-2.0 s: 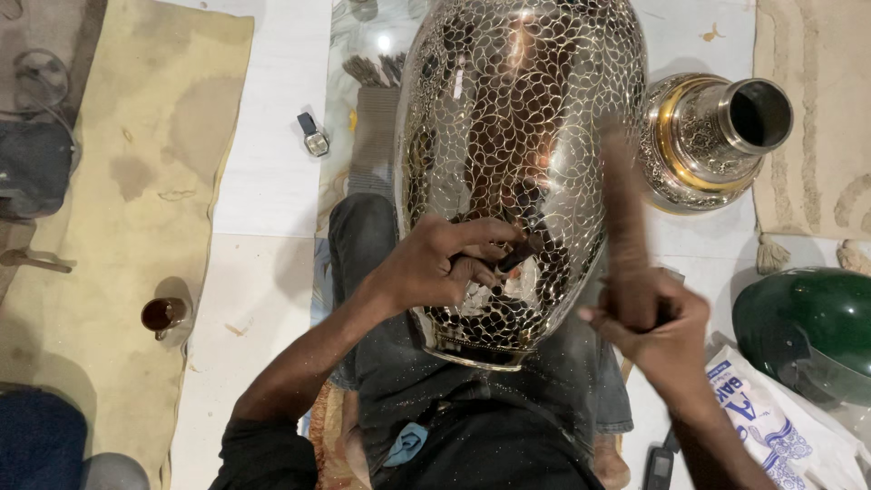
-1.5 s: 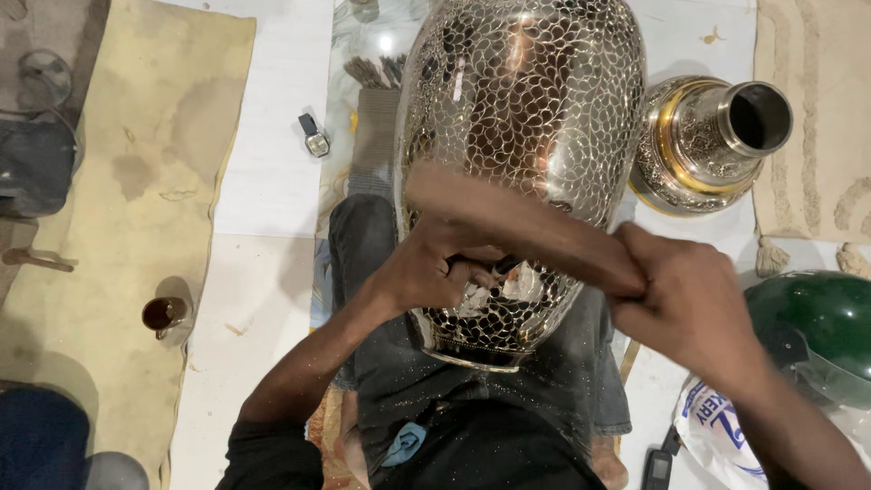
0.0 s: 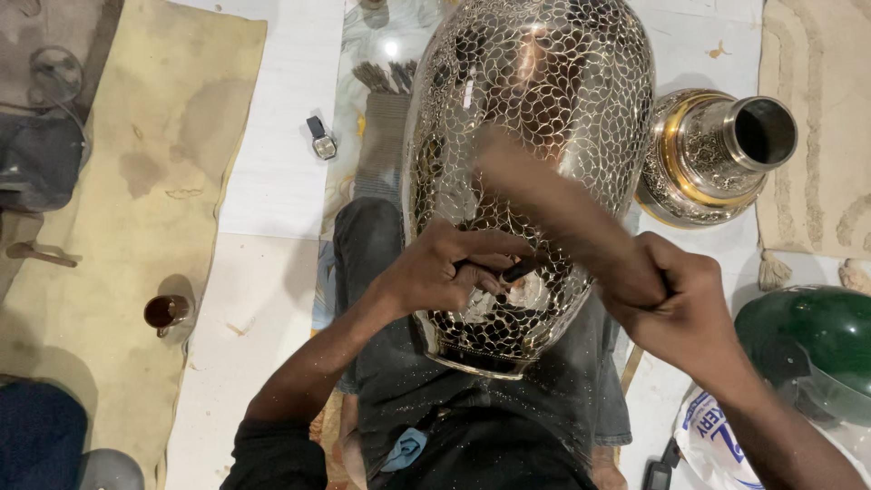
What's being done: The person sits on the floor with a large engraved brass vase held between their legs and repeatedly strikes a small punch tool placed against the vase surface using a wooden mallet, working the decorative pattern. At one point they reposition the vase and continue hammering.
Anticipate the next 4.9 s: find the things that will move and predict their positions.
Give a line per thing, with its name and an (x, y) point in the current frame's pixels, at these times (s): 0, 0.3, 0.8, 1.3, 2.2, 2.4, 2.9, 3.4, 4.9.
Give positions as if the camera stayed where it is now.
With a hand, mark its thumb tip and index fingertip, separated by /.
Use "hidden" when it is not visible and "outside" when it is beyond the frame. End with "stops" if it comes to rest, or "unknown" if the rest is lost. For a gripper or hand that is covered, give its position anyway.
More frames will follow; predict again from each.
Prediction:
wooden mallet stick: (574, 218) (604, 211) (564, 243) (638, 242) (708, 201) (678, 221) (594, 248) (610, 262) (693, 205)
small metal punch: (519, 269) (523, 268) (521, 272) (532, 268) (537, 273) (541, 272) (522, 239) (528, 250) (538, 254)
left hand: (465, 275)/(529, 249) (467, 275)/(532, 247) (464, 275)/(528, 251) (481, 266)/(540, 246) (478, 277)/(536, 257) (477, 278)/(542, 254) (485, 258)/(529, 216) (473, 261)/(532, 234) (480, 268)/(552, 236)
right hand: (614, 294)/(632, 277) (617, 303)/(623, 281) (629, 310)/(629, 287) (619, 296)/(637, 290) (619, 295)/(636, 302) (618, 283)/(649, 300) (597, 326)/(612, 313) (571, 348)/(585, 334) (632, 288)/(648, 289)

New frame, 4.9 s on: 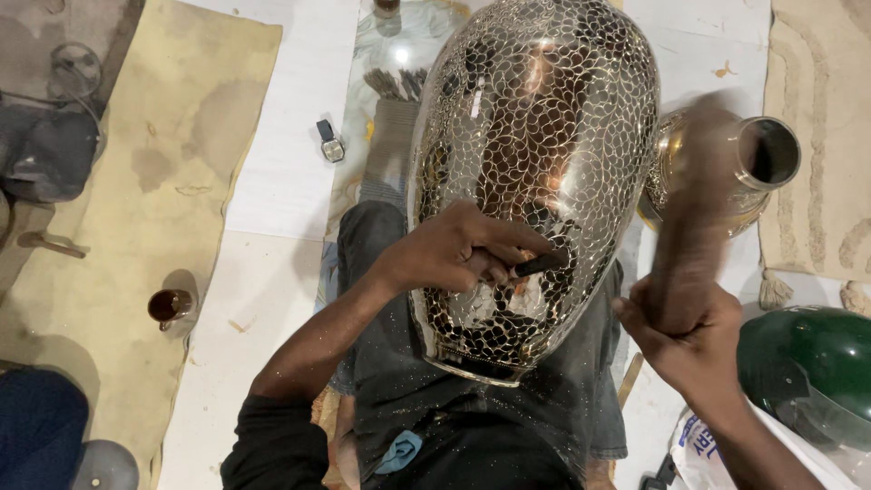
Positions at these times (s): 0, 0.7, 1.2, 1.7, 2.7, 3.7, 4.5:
wooden mallet stick: (694, 220) (587, 238) (663, 207) (655, 212) (625, 225) (722, 137) (566, 223)
small metal punch: (539, 263) (536, 263) (539, 258) (540, 253) (534, 251) (532, 242) (526, 249)
left hand: (481, 274)/(553, 246) (484, 272)/(548, 237) (479, 267)/(544, 245) (481, 264)/(545, 235) (481, 257)/(545, 227) (472, 246)/(539, 223) (481, 261)/(535, 225)
right hand: (631, 301)/(647, 302) (627, 312)/(637, 296) (625, 302)/(638, 292) (645, 296)/(657, 284) (633, 305)/(635, 287) (628, 260)/(641, 259) (632, 296)/(632, 268)

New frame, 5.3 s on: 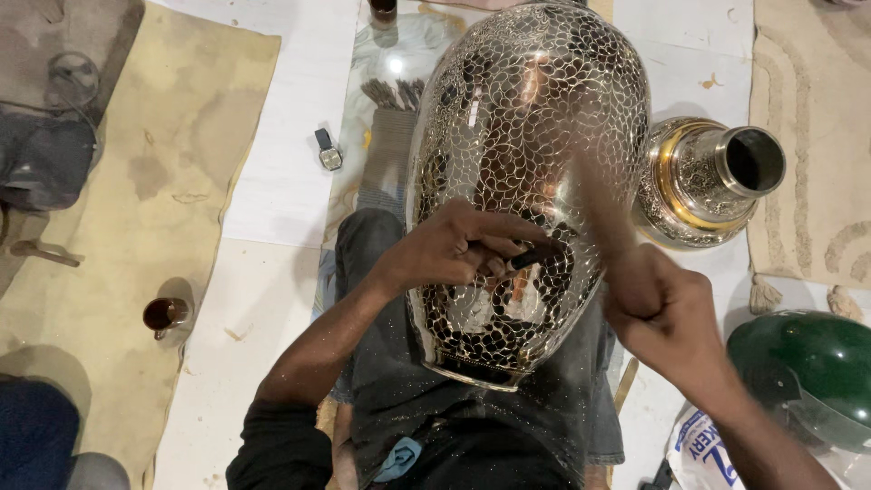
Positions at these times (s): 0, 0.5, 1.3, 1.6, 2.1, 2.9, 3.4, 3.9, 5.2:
wooden mallet stick: (607, 225) (624, 228) (569, 212) (579, 137) (504, 184) (544, 151) (572, 156) (522, 188) (514, 177)
small metal punch: (532, 255) (536, 259) (503, 236) (503, 234) (499, 234) (505, 233) (507, 234) (507, 237) (498, 228)
left hand: (482, 270)/(544, 236) (481, 270)/(543, 238) (473, 249)/(507, 213) (474, 246)/(505, 212) (461, 253)/(503, 218) (470, 249)/(508, 214) (467, 244)/(512, 212) (466, 252)/(514, 223) (474, 237)/(507, 207)
right hand: (622, 306)/(629, 295) (619, 297)/(636, 285) (587, 309)/(599, 278) (606, 260)/(606, 241) (615, 256)/(607, 227) (608, 254)/(599, 231) (618, 255)/(605, 234) (604, 269)/(600, 234) (619, 252)/(594, 222)

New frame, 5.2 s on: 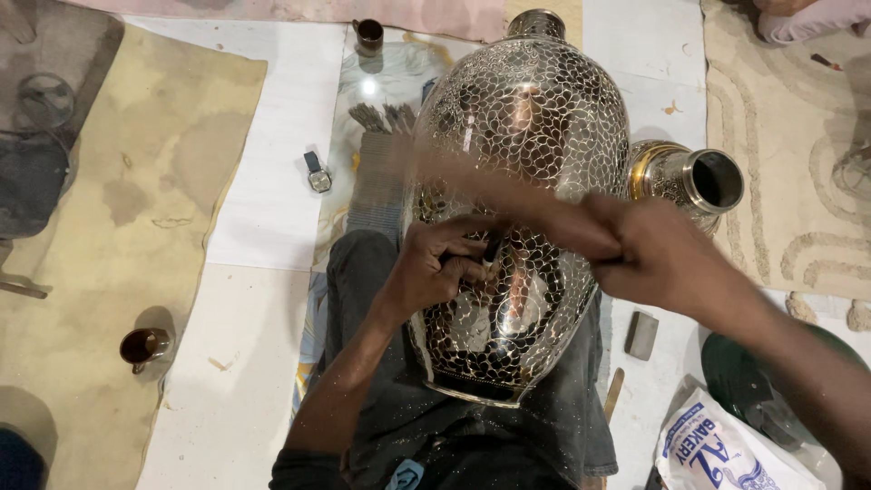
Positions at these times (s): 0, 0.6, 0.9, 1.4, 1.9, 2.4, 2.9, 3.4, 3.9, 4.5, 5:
wooden mallet stick: (506, 197) (539, 139) (567, 170) (530, 208) (559, 180) (537, 225) (551, 194) (627, 156) (548, 225) (547, 234) (585, 212)
small metal punch: (493, 246) (498, 242) (501, 244) (504, 248) (513, 251) (507, 255) (515, 250) (520, 252) (520, 260) (516, 266) (506, 244)
left hand: (469, 256)/(502, 227) (475, 258)/(503, 223) (476, 259)/(508, 222) (466, 258)/(512, 229) (477, 256)/(517, 233) (476, 259)/(519, 235) (464, 266)/(523, 229) (467, 263)/(531, 240) (486, 281)/(529, 231) (485, 281)/(523, 245) (471, 258)/(511, 224)
right hand: (608, 267)/(584, 239) (581, 249)/(590, 227) (606, 261)/(595, 246) (612, 284)/(613, 251) (599, 277)/(593, 235) (617, 285)/(609, 261) (615, 282)/(615, 262) (610, 270)/(627, 266) (628, 304)/(620, 277) (626, 308)/(620, 278) (596, 310)/(602, 290)

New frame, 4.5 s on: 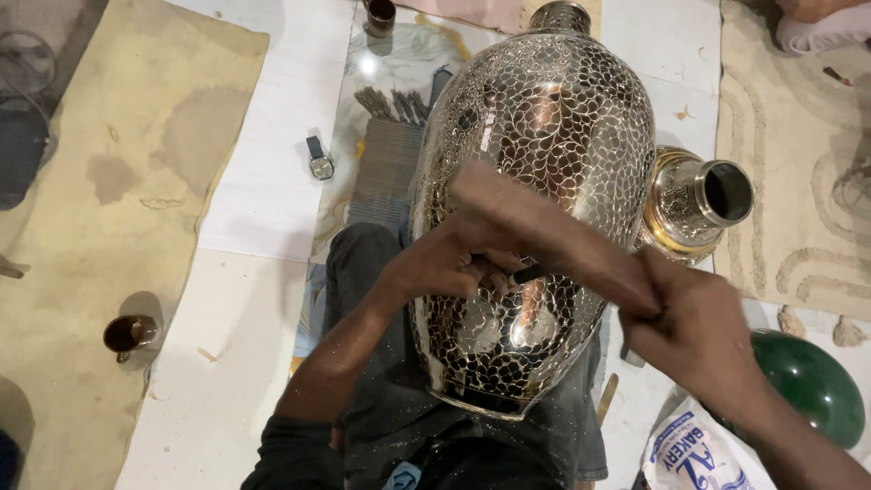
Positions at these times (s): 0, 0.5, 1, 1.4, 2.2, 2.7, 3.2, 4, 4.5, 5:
wooden mallet stick: (558, 240) (599, 221) (533, 193) (690, 118) (546, 202) (538, 214) (588, 201) (637, 349) (670, 295) (673, 309)
small metal punch: (528, 274) (517, 249) (512, 247) (514, 250) (518, 254) (519, 261) (523, 265) (335, 298) (401, 307) (406, 310)
left hand: (494, 287)/(536, 252) (479, 261)/(525, 230) (472, 256)/(524, 230) (491, 262)/(523, 233) (470, 265)/(525, 236) (466, 269)/(525, 242) (470, 271)/(520, 246) (356, 296)/(333, 269) (418, 326)/(401, 279) (427, 331)/(411, 289)
right hand: (634, 321)/(630, 291) (603, 321)/(611, 301) (616, 267)/(622, 249) (614, 234)/(628, 253) (621, 288)/(615, 259) (622, 296)/(621, 265) (614, 289)/(609, 254) (591, 368)/(590, 368) (604, 354)/(614, 339) (568, 379)/(593, 361)

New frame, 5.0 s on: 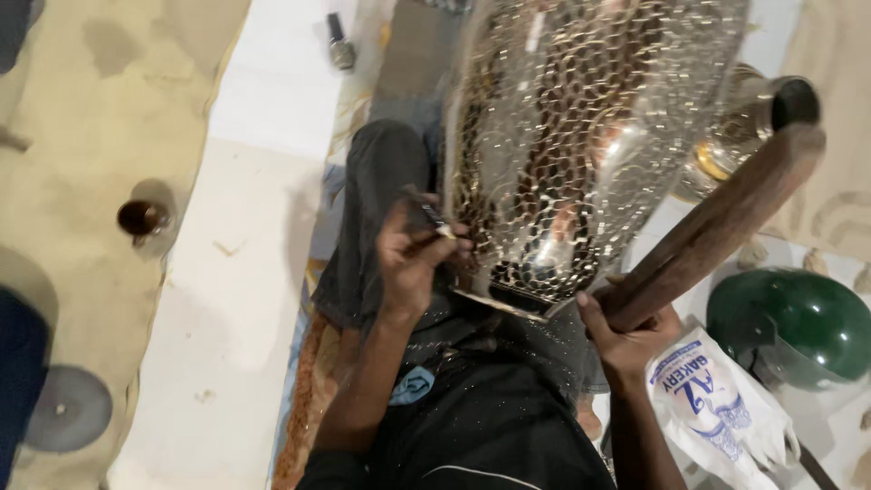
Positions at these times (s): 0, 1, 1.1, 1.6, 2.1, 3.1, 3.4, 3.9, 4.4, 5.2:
large engraved brass vase: (588, 102) (564, 105) (568, 106) (582, 102) (571, 111) (583, 97) (590, 94) (593, 95) (576, 117) (564, 134)
wooden mallet stick: (714, 229) (646, 241) (661, 230) (662, 229) (664, 229) (664, 229) (664, 229) (664, 229) (664, 229) (632, 262)
small metal punch: (429, 214) hidden hidden hidden hidden hidden hidden hidden hidden (480, 308)
left hand: (450, 237)/(435, 192) outside outside (504, 5)/outside outside outside outside outside (418, 1)/(411, 15) (477, 302)/(501, 283)
right hand: (588, 296)/(615, 281) (620, 250)/(648, 224) (652, 235)/(659, 206) (671, 208)/(654, 167) (647, 208)/(631, 181) (664, 174)/(645, 147) (672, 137)/(653, 118) (676, 138)/(655, 125) (668, 181)/(628, 165) (603, 289)/(612, 280)

